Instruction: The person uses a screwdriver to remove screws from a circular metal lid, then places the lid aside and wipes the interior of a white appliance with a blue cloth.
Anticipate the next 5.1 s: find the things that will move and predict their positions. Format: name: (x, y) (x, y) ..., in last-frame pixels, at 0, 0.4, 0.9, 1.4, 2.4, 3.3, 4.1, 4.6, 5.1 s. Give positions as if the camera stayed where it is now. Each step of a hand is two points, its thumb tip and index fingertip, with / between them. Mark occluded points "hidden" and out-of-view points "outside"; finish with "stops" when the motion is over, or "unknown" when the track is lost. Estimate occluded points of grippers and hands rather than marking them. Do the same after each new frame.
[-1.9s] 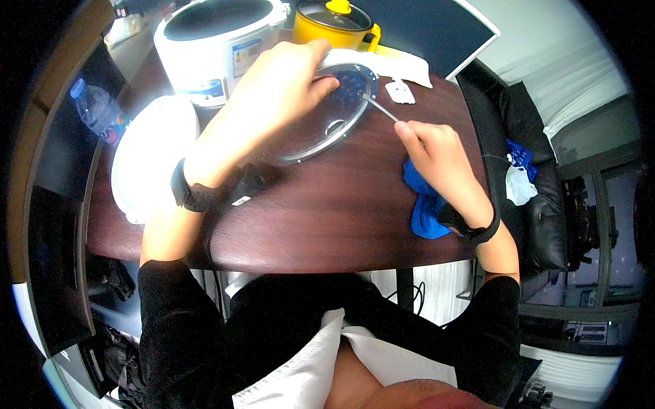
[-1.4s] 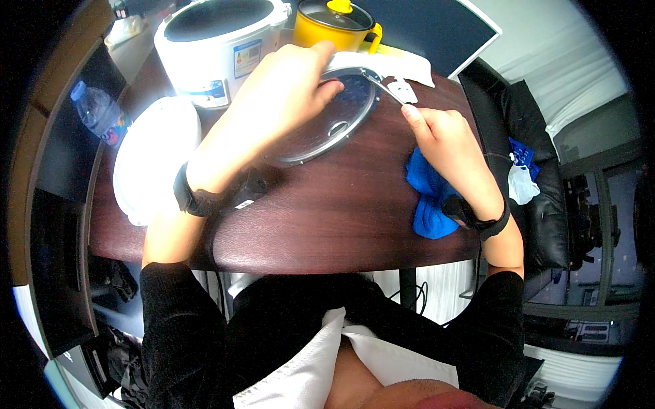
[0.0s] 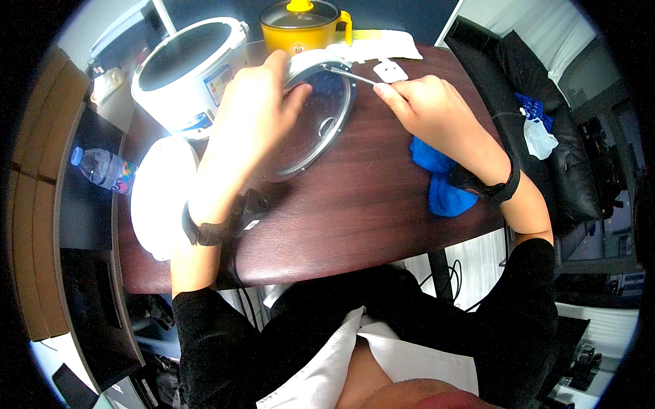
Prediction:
round metal lid with white rim: (313, 117) (326, 116) (317, 117) (319, 117) (325, 121) (319, 119) (324, 118) (341, 115) (326, 114)
screwdriver with grey handle: (376, 84) (395, 82) (392, 113) (390, 89) (394, 108) (384, 103) (394, 68) (417, 91) (414, 113)
left hand: (304, 86)/(281, 76) (323, 96)/(300, 81) (318, 91)/(297, 73) (318, 91)/(299, 69) (320, 98)/(300, 83) (320, 94)/(300, 76) (322, 98)/(310, 74) (338, 104)/(328, 83) (317, 103)/(306, 75)
right hand: (380, 94)/(402, 107) (398, 89)/(424, 94) (384, 106)/(413, 146) (392, 98)/(418, 112) (394, 109)/(425, 141) (383, 101)/(418, 139) (357, 86)/(375, 54) (393, 111)/(398, 91) (413, 119)/(434, 132)

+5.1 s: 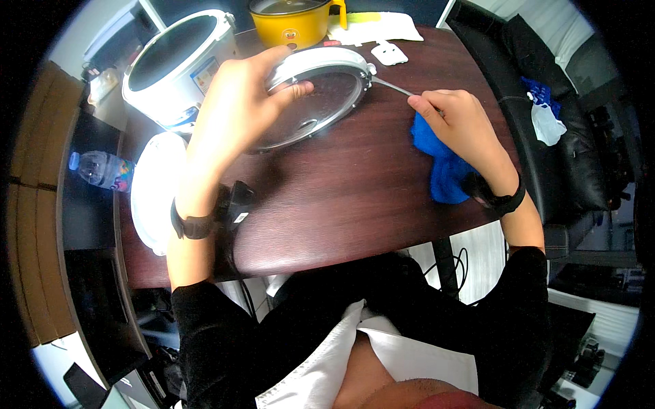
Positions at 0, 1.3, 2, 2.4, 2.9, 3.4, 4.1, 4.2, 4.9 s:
round metal lid with white rim: (315, 100) (311, 86) (334, 76) (329, 82) (332, 81) (312, 73) (324, 94) (324, 95) (314, 100)
screwdriver with grey handle: (411, 95) (393, 80) (409, 63) (398, 64) (402, 63) (412, 64) (398, 83) (395, 85) (379, 78)
left hand: (305, 89)/(292, 60) (302, 68)/(287, 48) (317, 86)/(314, 53) (316, 92)/(312, 41) (307, 72)/(300, 46) (296, 60)/(281, 40) (307, 76)/(311, 39) (312, 75)/(312, 41) (315, 74)/(304, 46)
right hand: (411, 101)/(434, 115) (390, 75)/(412, 116) (407, 67)/(434, 103) (397, 73)/(420, 98) (400, 71)/(426, 97) (409, 69)/(436, 102) (397, 90)/(426, 114) (394, 91)/(425, 114) (378, 85)/(412, 111)

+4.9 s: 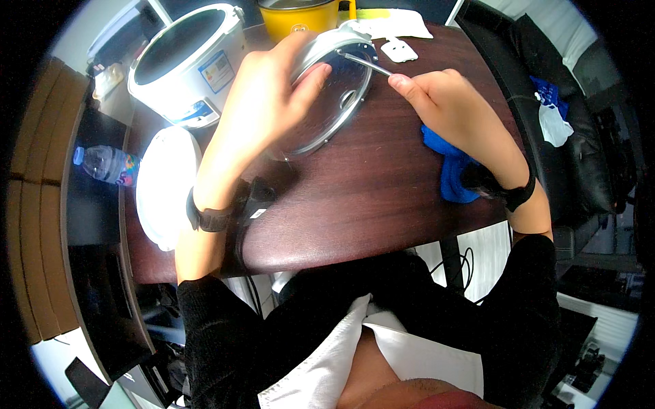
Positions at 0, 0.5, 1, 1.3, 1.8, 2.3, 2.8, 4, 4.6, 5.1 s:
screwdriver with grey handle: (391, 75) (386, 121) (392, 76) (392, 76) (391, 75) (388, 114) (389, 75) (383, 76) (388, 77) (385, 113)
right hand: (390, 83)/(423, 109) (375, 88)/(404, 142) (394, 83)/(423, 101) (396, 83)/(426, 102) (386, 86)/(420, 104) (375, 87)/(408, 137) (387, 84)/(421, 104) (382, 84)/(411, 106) (388, 85)/(420, 108) (375, 85)/(409, 137)

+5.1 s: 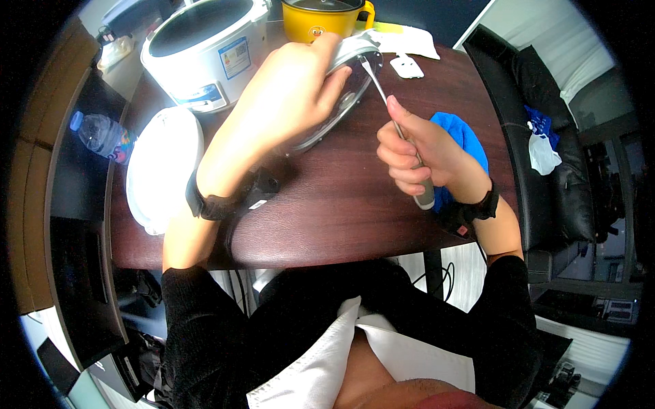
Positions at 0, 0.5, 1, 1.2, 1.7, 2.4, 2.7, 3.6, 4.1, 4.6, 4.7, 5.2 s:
round metal lid with white rim: (338, 98) (317, 98) (319, 100) (319, 100) (320, 100) (323, 99) (324, 100) (330, 102) (320, 98) (325, 100) stops
screwdriver with grey handle: (395, 123) (400, 89) (392, 80) (400, 79) (395, 78) (402, 78) (403, 76) (391, 117) (395, 89) (392, 81) (392, 79) (383, 91)
left hand: (348, 72)/(337, 46) (334, 64)/(322, 37) (334, 68)/(323, 44) (334, 66)/(323, 44) (336, 67)/(322, 44) (338, 67)/(324, 45) (336, 67)/(325, 44) (337, 65)/(317, 54) (334, 66)/(323, 40) (338, 67)/(321, 54) stops
right hand: (390, 95)/(415, 148) (398, 98)/(424, 119) (395, 90)/(420, 103) (400, 88)/(423, 102) (395, 89)/(428, 107) (402, 88)/(433, 101) (401, 86)/(437, 99) (380, 88)/(410, 138) (395, 97)/(426, 121) (394, 87)/(423, 111) (395, 85)/(421, 106) (380, 86)/(412, 129)

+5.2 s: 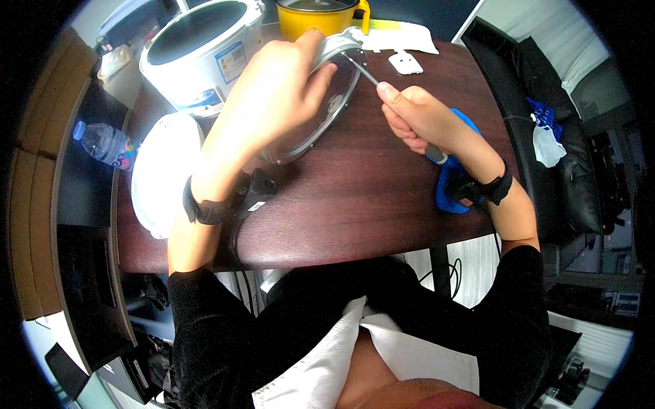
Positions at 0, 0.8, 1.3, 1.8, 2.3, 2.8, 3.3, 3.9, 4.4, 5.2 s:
round metal lid with white rim: (323, 102) (323, 101) (326, 102) (320, 98) (321, 97) (321, 97) (323, 98) (324, 87) (325, 88) (334, 76)
screwdriver with grey handle: (381, 88) (389, 72) (378, 91) (366, 121) (375, 88) (374, 79) (386, 112) (383, 21) (374, 34) (404, 25)
left hand: (332, 67)/(315, 54) (332, 67)/(313, 56) (331, 69)/(317, 51) (326, 65)/(311, 45) (324, 64)/(313, 45) (327, 65)/(314, 41) (330, 68)/(316, 44) (331, 66)/(309, 45) (337, 61)/(309, 46) (307, 59)/(285, 53)
right hand: (377, 82)/(411, 125) (388, 79)/(421, 99) (375, 85)/(403, 128) (359, 87)/(381, 143) (375, 95)/(400, 124) (374, 84)/(402, 117) (374, 85)/(402, 137) (351, 15)/(360, 36) (348, 34)/(351, 42) (386, 26)/(382, 34)

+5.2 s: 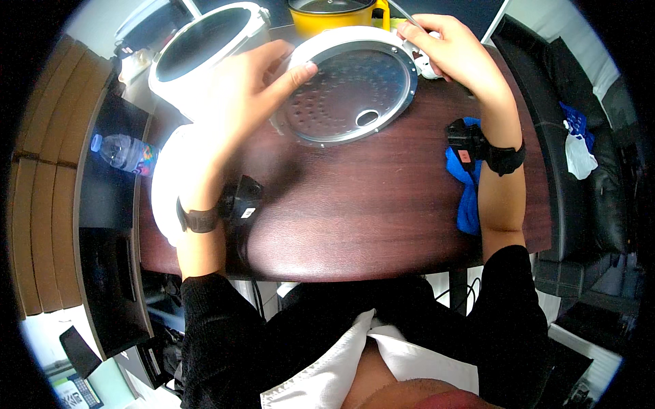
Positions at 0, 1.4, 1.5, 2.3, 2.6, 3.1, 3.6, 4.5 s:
round metal lid with white rim: (344, 88) (325, 93) (325, 92) (304, 94) (304, 95) (306, 95) (302, 97) (311, 99)
screwdriver with grey handle: (420, 27) (389, 43) (390, 43) (386, 60) (383, 60) (381, 60) (375, 76) (387, 99)
left hand: (310, 73)/(289, 65) (321, 66)/(293, 53) (318, 70)/(296, 49) (309, 60)/(282, 39) (310, 60)/(282, 38) (308, 59)/(284, 38) (304, 57)/(286, 43) (316, 59)/(297, 37)
right hand: (398, 29)/(398, 37) (350, 57)/(366, 42) (353, 60)/(368, 46) (377, 67)/(413, 86) (374, 69)/(410, 86) (374, 68)/(408, 85) (361, 69)/(404, 102) (380, 92)/(402, 140)

